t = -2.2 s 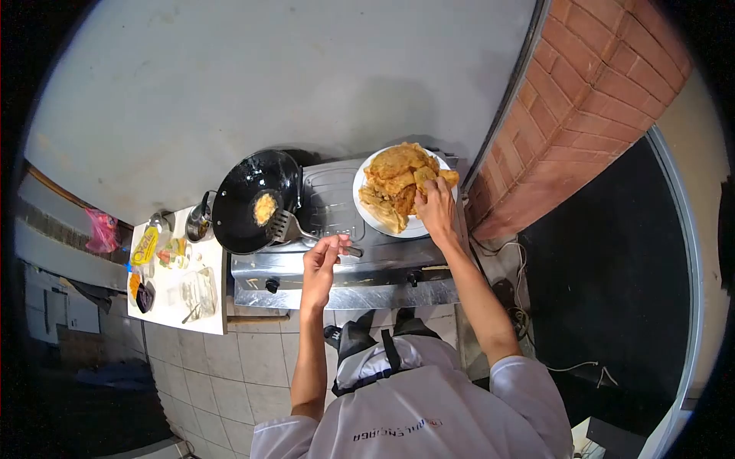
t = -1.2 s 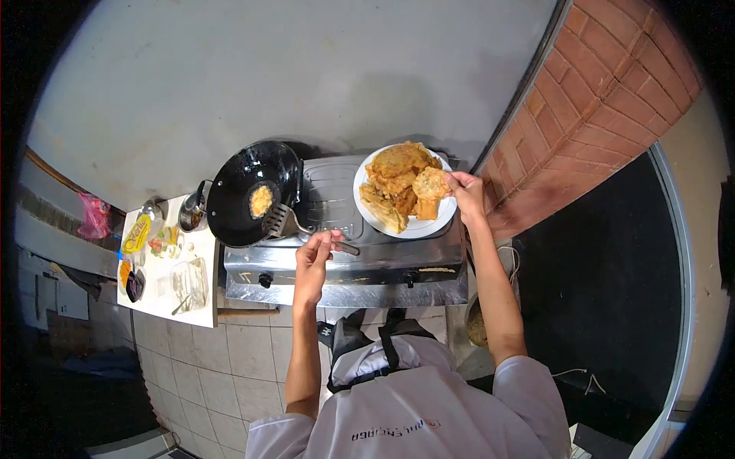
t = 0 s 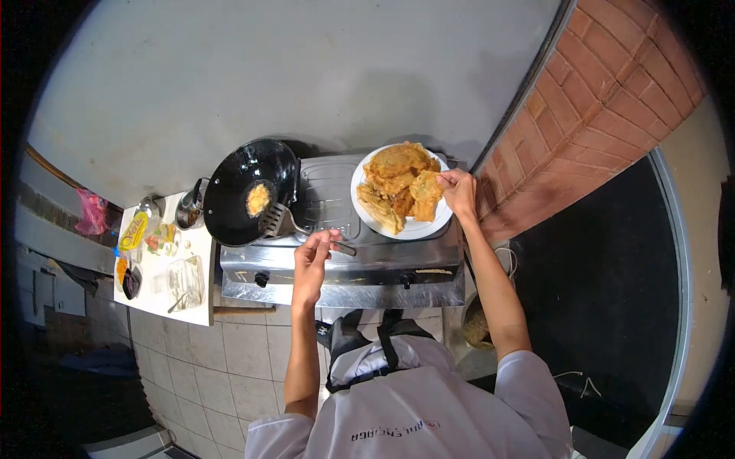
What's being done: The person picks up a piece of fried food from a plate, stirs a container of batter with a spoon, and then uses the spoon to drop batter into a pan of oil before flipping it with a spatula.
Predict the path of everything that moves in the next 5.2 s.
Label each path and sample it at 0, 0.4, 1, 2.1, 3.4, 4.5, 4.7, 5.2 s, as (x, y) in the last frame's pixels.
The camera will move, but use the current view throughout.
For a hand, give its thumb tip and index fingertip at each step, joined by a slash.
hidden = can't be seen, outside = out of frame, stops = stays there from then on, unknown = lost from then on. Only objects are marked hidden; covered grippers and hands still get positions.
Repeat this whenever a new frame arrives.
left hand: (327, 236)/(339, 234) (325, 237)/(336, 235) (343, 235)/(356, 231) (168, 309)/(177, 304) (140, 289)/(144, 282) (126, 292)/(133, 291) (130, 295)/(132, 296) (134, 295)/(132, 290)
right hand: (438, 178)/(443, 175) (451, 169)/(458, 158) (421, 231)/(411, 218) (198, 303)/(201, 310) (160, 272)/(163, 280) (143, 294)/(144, 292) (139, 297)/(140, 294) (141, 302)/(143, 299)

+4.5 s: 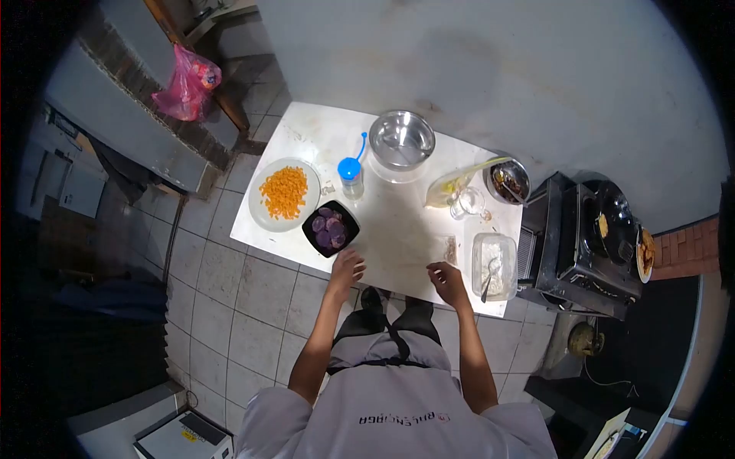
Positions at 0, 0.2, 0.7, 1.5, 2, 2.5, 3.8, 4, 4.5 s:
clear plastic batter container: (494, 266) (494, 266) (494, 266) (494, 266) (494, 266) (493, 268) (501, 272) (504, 273) (575, 272)
metal spoon: (488, 282) (488, 282) (488, 282) (488, 282) (488, 283) (508, 282) (510, 280) (510, 292) (572, 282)
left hand: (359, 254)/(359, 251) (340, 255)/(327, 253) (327, 252)/(315, 240) (357, 246)/(350, 239) (448, 270)/(446, 262) (478, 294)/(468, 281) (479, 288)/(481, 271) (481, 290)/(484, 272) (550, 292)/(562, 267)
right hand: (430, 271)/(428, 267) (403, 270)/(403, 266) (395, 277)/(393, 272) (457, 299)/(455, 293) (478, 293)/(469, 303) (512, 297)/(509, 299) (528, 290)/(524, 282) (528, 305)/(524, 297) (598, 294)/(602, 288)

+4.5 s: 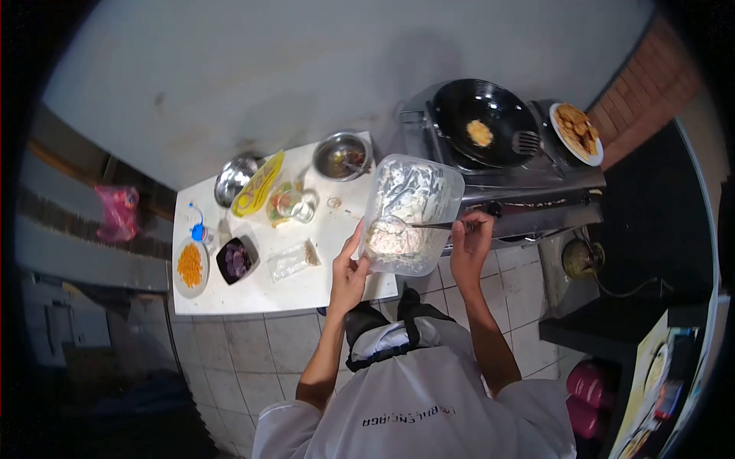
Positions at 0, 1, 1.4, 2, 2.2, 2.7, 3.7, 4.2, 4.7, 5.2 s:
clear plastic batter container: (410, 215) (460, 213) (443, 203) (427, 197) (426, 196) (435, 200) (446, 219) (447, 221) (445, 236) (508, 224)
metal spoon: (420, 226) (469, 236) (456, 229) (436, 236) (436, 236) (429, 249) (479, 260) (473, 266) (474, 302) (552, 279)
left hand: (366, 258)/(361, 223) (427, 266)/(407, 220) (416, 258)/(398, 220) (409, 248)/(389, 216) (407, 247)/(387, 217) (413, 254)/(387, 217) (415, 284)/(375, 227) (420, 283)/(384, 232) (420, 307)/(374, 252) (501, 343)/(372, 277)
right hand: (456, 225)/(462, 214) (517, 244)/(525, 229) (507, 249)/(519, 234) (552, 240)/(537, 213) (527, 249)/(534, 219) (462, 287)/(462, 287) (521, 297)/(517, 287) (527, 296)/(504, 283) (537, 315)/(525, 303) (625, 260)/(619, 241)

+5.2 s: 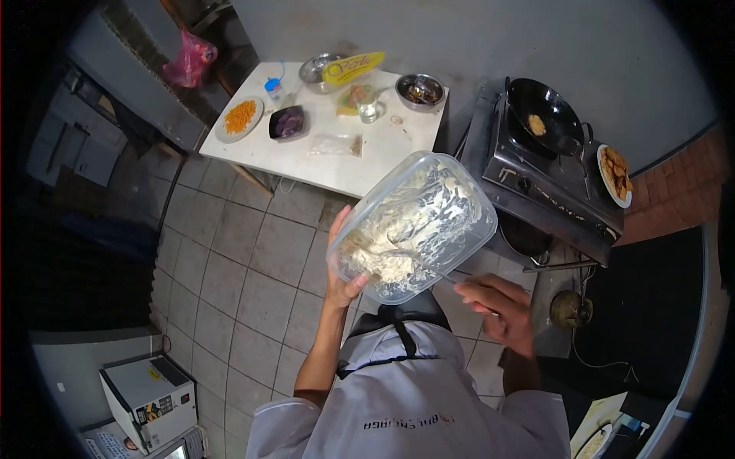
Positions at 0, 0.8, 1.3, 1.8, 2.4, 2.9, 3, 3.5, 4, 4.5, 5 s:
clear plastic batter container: (412, 226) (400, 230) (390, 204) (393, 204) (406, 206) (410, 203) (409, 202) (414, 205) (399, 201) (389, 199) (388, 194)
metal spoon: (434, 271) (407, 285) (354, 246) (350, 243) (356, 242) (399, 252) (397, 253) (406, 242) (370, 226) (409, 249) (416, 250)
left hand: (368, 274)/(349, 209) (349, 267)/(345, 195) (312, 207)/(357, 178) (315, 189)/(360, 166) (335, 189)/(375, 163) (334, 185)/(380, 162) (333, 188)/(377, 155) (334, 197)/(378, 151) (323, 193)/(363, 144) (313, 201)/(355, 138) (312, 201)/(351, 137)
right hand: (475, 301)/(461, 283) (432, 316)/(414, 302) (333, 307)/(332, 285) (329, 291)/(314, 267) (343, 307)/(333, 282) (378, 313)/(378, 294) (376, 301)/(379, 285) (393, 297)/(392, 270) (349, 288)/(337, 262) (384, 316)/(381, 295) (386, 317)/(383, 298)

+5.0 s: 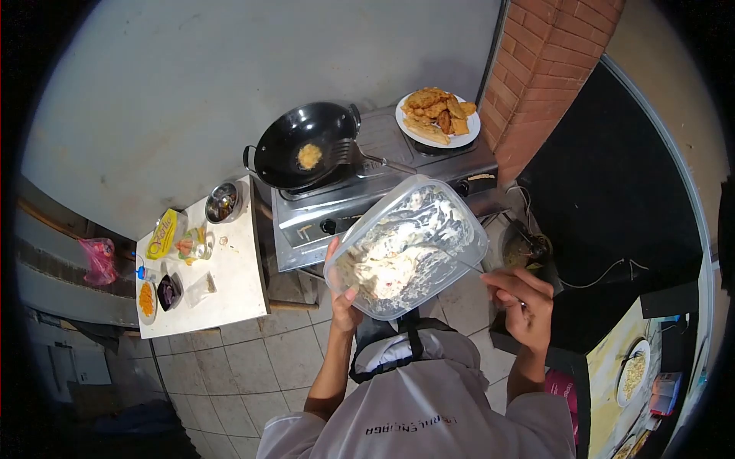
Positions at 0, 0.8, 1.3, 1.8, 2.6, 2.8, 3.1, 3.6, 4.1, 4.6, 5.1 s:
clear plastic batter container: (407, 247) (409, 240) (410, 243) (394, 196) (392, 165) (391, 165) (383, 167) (380, 171) stops
metal spoon: (457, 259) (430, 276) (440, 258) (445, 242) (434, 195) (432, 187) (426, 185) (406, 205) (389, 204) (407, 201) (393, 199)
left hand: (357, 292)/(336, 239) (359, 288)/(332, 229) (361, 291)/(338, 232) (343, 254)/(312, 191) (349, 226)/(311, 173) (357, 221)/(312, 176) (360, 222)/(313, 183) (357, 218)/(311, 173) (348, 210)/(316, 164) (354, 213)/(315, 167) (347, 204)/(318, 163)
right hand: (494, 296)/(485, 276) (466, 296)/(456, 286) (478, 290)/(464, 276) (475, 281)/(473, 259) (465, 207)/(458, 196) (460, 198)/(453, 189) (456, 190)/(446, 183) (437, 214)/(428, 204) (420, 217)/(410, 208) (434, 215)/(426, 207) (426, 206)/(406, 203)

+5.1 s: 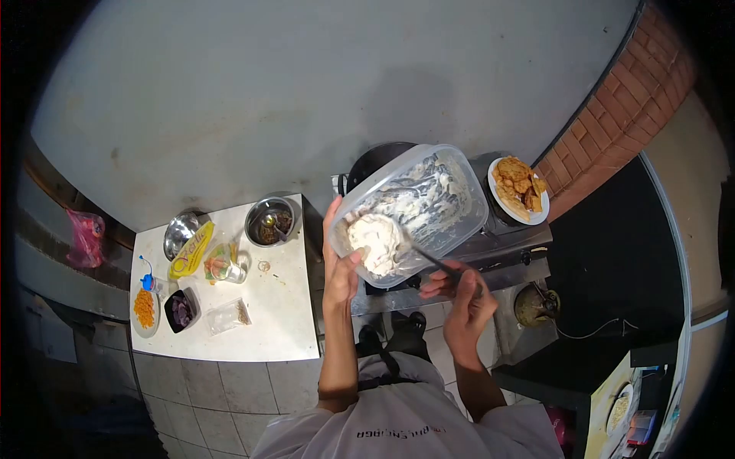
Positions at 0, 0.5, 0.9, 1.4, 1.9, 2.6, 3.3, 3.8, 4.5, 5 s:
metal spoon: (427, 257) (438, 250) (413, 260) (417, 262) (413, 269) (410, 275) (402, 255) (437, 258) (402, 254) (424, 259)
left hand: (364, 254)/(339, 198) (348, 257)/(331, 196) (349, 255)/(333, 195) (351, 258)/(332, 199) (353, 265)/(329, 204) (351, 260)/(330, 199) (347, 257)/(332, 198) (355, 257)/(334, 200) (347, 245)/(339, 194) (342, 251)/(335, 197)
right hand: (471, 271)/(445, 265) (473, 289)/(461, 266) (462, 300)/(443, 274) (460, 302)/(450, 279) (449, 293)/(436, 283) (448, 307)/(441, 290) (441, 290)/(428, 270) (460, 277)/(452, 268) (439, 279)/(429, 269) (454, 285)/(443, 276)

